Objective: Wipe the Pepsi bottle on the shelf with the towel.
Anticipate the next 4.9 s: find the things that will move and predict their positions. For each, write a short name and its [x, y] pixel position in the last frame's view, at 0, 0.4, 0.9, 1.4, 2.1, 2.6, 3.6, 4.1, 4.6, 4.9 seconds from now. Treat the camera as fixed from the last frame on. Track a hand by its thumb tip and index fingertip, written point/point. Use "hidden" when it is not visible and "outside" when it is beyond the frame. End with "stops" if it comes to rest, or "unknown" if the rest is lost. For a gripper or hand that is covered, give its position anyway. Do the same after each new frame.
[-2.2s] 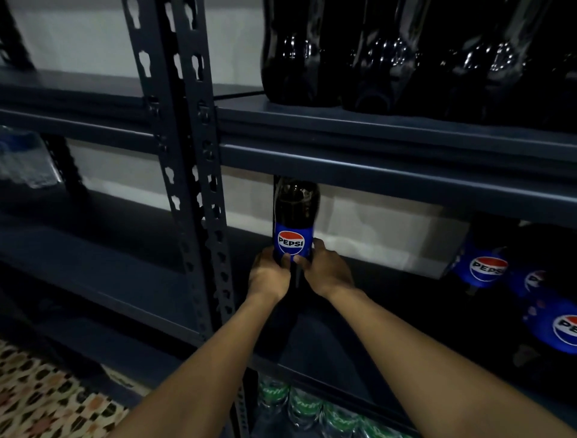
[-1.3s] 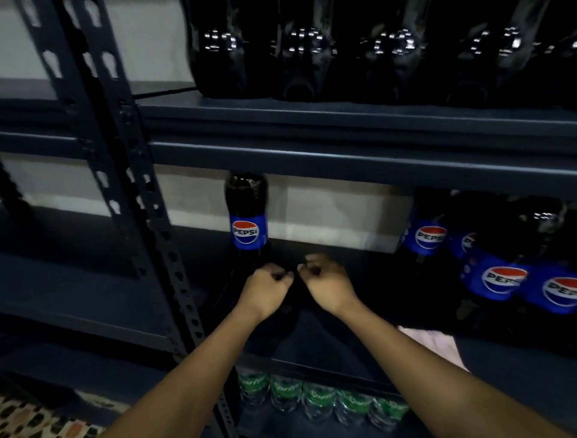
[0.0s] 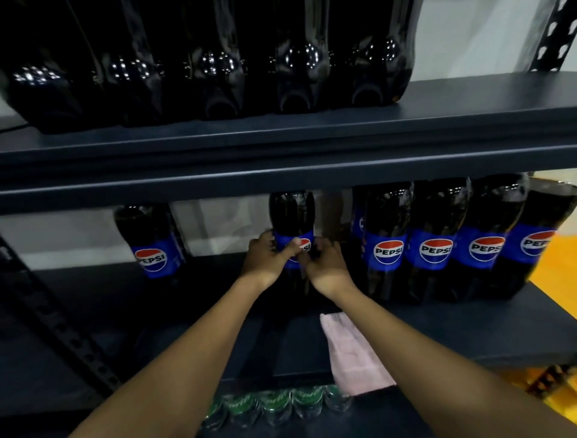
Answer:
large Pepsi bottle: [293, 246] [272, 290] [273, 310] [273, 312] [269, 317] [276, 316] [283, 304] [281, 300] [285, 298] [287, 300]
pink towel: [353, 356] [353, 356] [350, 365] [361, 352] [269, 285] [254, 263] [291, 277] [301, 294] [296, 295] [287, 259]
left hand: [300, 243]/[285, 240] [280, 295]/[255, 277] [280, 314]/[262, 281] [279, 313]/[262, 281] [288, 316]/[268, 287] [235, 248]/[268, 261] [250, 246]/[291, 249] [268, 252]/[281, 252] [260, 241]/[287, 246] [260, 244]/[291, 245]
right hand: [297, 252]/[306, 246] [280, 301]/[294, 288] [330, 322]/[336, 314] [331, 339]/[332, 316] [281, 248]/[284, 205] [256, 216]/[255, 217] [310, 233]/[303, 206] [312, 276]/[319, 243] [319, 246]/[306, 226] [295, 210]/[280, 219]

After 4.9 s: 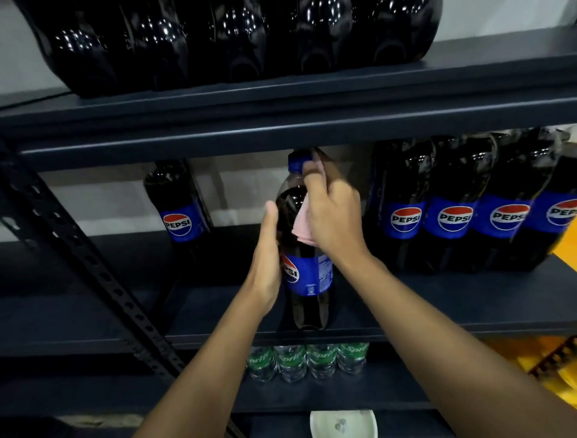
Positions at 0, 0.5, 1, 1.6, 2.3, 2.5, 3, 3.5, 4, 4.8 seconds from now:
large Pepsi bottle: [306, 253] [305, 250] [303, 251] [301, 248] [296, 246] [300, 247] [299, 249] [300, 246] [299, 247] [304, 250]
pink towel: [307, 212] [324, 293] [306, 209] [320, 284] [307, 223] [314, 278] [311, 227] [321, 248] [317, 236] [322, 300]
left hand: [281, 203]/[310, 208] [299, 220]/[290, 224] [273, 207]/[301, 209] [289, 208]/[293, 219] [292, 203]/[315, 210] [291, 204]/[302, 212] [269, 201]/[299, 208] [302, 205]/[310, 214] [286, 203]/[305, 208] [297, 210]/[284, 223]
right hand: [314, 170]/[300, 180] [337, 271]/[329, 250] [309, 158]/[300, 176] [331, 263]/[324, 242] [322, 207]/[325, 179] [331, 258]/[326, 237] [322, 167]/[301, 171] [322, 246]/[338, 216] [328, 199]/[314, 185] [332, 279]/[335, 253]

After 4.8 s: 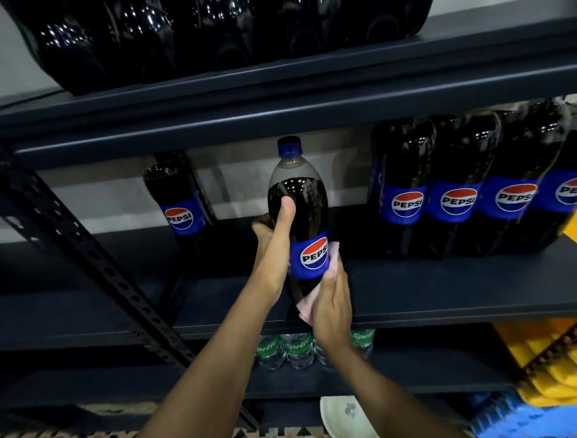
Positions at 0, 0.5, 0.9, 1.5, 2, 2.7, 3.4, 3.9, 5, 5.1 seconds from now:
large Pepsi bottle: [303, 238] [303, 239] [302, 232] [300, 214] [327, 223] [301, 242] [278, 239] [285, 238] [185, 244] [175, 244]
pink towel: [320, 287] [305, 201] [320, 264] [349, 255] [386, 229] [370, 279] [382, 296] [375, 299] stops
left hand: [293, 198]/[283, 212] [279, 198]/[301, 203] [334, 247]/[300, 235] [306, 193]/[323, 216] [326, 188]/[359, 212] [317, 218]/[295, 235] [301, 232]/[260, 234] [315, 250]/[259, 227] [202, 268]/[176, 265] [194, 267]/[168, 264]
right hand: [333, 266]/[335, 240] [309, 146]/[296, 168] [334, 232]/[326, 215] [348, 256]/[341, 225] [368, 230]/[374, 193] [373, 250]/[357, 250] [349, 287]/[356, 271] [322, 274]/[326, 247] [206, 279]/[217, 254] [197, 278]/[208, 254]

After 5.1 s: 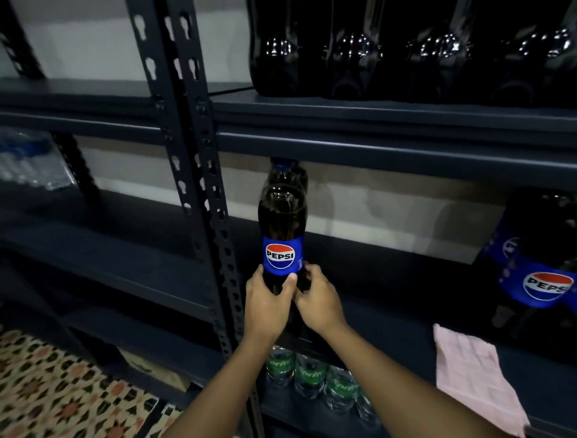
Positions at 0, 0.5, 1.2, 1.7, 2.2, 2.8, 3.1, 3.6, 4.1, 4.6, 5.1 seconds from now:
large Pepsi bottle: [283, 246] [271, 239] stops
large Pepsi bottle: [539, 277] [539, 277] [539, 277] [539, 277] [539, 278] [468, 259] [413, 256] [395, 282] [398, 283] [402, 285] [411, 296]
pink towel: [476, 379] [476, 379] [476, 379] [476, 379] [476, 379] [476, 379] [476, 379] [476, 379] [475, 377] [465, 371] [465, 268]
left hand: [291, 272]/[264, 260] [272, 263]/[248, 255] [272, 262]/[245, 254] [368, 278]/[364, 291] [549, 280]/[526, 257] [476, 258]/[455, 240] [423, 260]/[411, 251] [407, 296]/[380, 266] [408, 297]/[381, 266] [404, 270]/[388, 270] [386, 235]/[430, 245]
right hand: [288, 283]/[300, 263] [278, 274]/[291, 256] [275, 270]/[291, 254] [380, 298]/[379, 289] [546, 293]/[565, 282] [479, 270]/[484, 268] [422, 261]/[431, 264] [406, 314]/[421, 295] [430, 351]/[451, 331] [457, 337]/[450, 313] [456, 258]/[481, 217]

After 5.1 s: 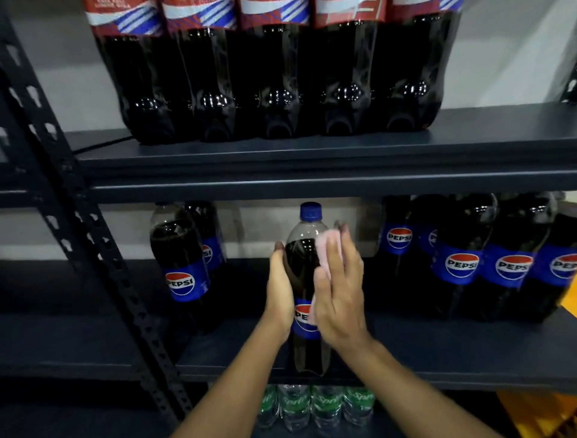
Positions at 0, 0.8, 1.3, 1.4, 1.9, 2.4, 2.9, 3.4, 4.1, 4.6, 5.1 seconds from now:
large Pepsi bottle: [308, 298] [313, 291] [316, 296] [315, 296] [319, 292] [320, 289] [319, 290] [319, 288] [320, 287] stops
pink towel: [325, 266] [336, 289] [332, 311] [328, 283] [335, 273] [331, 315] [325, 263] [334, 327] [336, 272] [337, 307] [336, 265]
left hand: [281, 249]/[318, 250] [285, 250]/[317, 252] [289, 249]/[323, 255] [290, 249]/[322, 254] [324, 247]/[321, 253] [315, 240]/[319, 254] [320, 238]/[334, 247] [314, 231]/[325, 246] [327, 240]/[341, 251] [316, 235]/[331, 245] [322, 239]/[338, 247]
right hand: [323, 259]/[333, 222] [329, 296]/[351, 266] [349, 277]/[349, 252] [349, 243]/[343, 223] [346, 261]/[353, 233] [350, 278]/[334, 261] [339, 240]/[332, 220] [348, 296]/[344, 272] [347, 266]/[357, 238] [357, 276]/[348, 256] [347, 238]/[344, 217]

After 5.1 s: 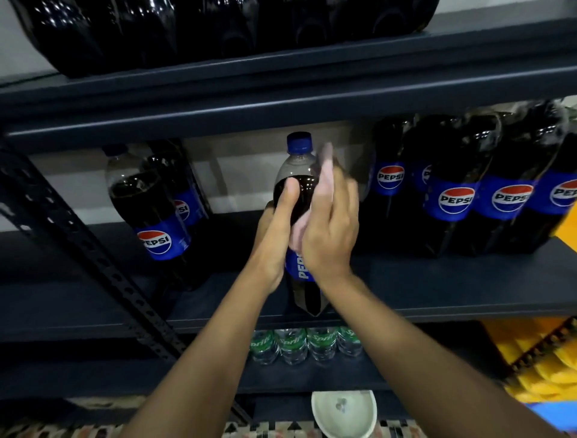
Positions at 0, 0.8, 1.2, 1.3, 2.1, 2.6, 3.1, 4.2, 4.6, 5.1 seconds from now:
large Pepsi bottle: [304, 237] [304, 236] [300, 234] [303, 236] [307, 236] [306, 235] [309, 214] [300, 225] [286, 223] [292, 230]
pink towel: [313, 208] [312, 201] [319, 231] [317, 268] [315, 205] [327, 292] [347, 231] [392, 258] [392, 290] [393, 295]
left hand: [297, 179]/[319, 189] [268, 176]/[307, 184] [292, 174]/[310, 188] [292, 173]/[298, 189] [275, 189]/[316, 191] [336, 268]/[301, 236] [320, 202]/[347, 223] [331, 218]/[300, 227] [314, 234]/[277, 232] [321, 255]/[270, 226]
right hand: [325, 177]/[323, 152] [317, 145]/[304, 174] [327, 216]/[339, 185] [331, 245]/[339, 215] [330, 156]/[308, 162] [333, 250]/[322, 240] [343, 251]/[339, 222] [406, 237]/[386, 238] [364, 287]/[368, 283] [341, 269]/[348, 257]

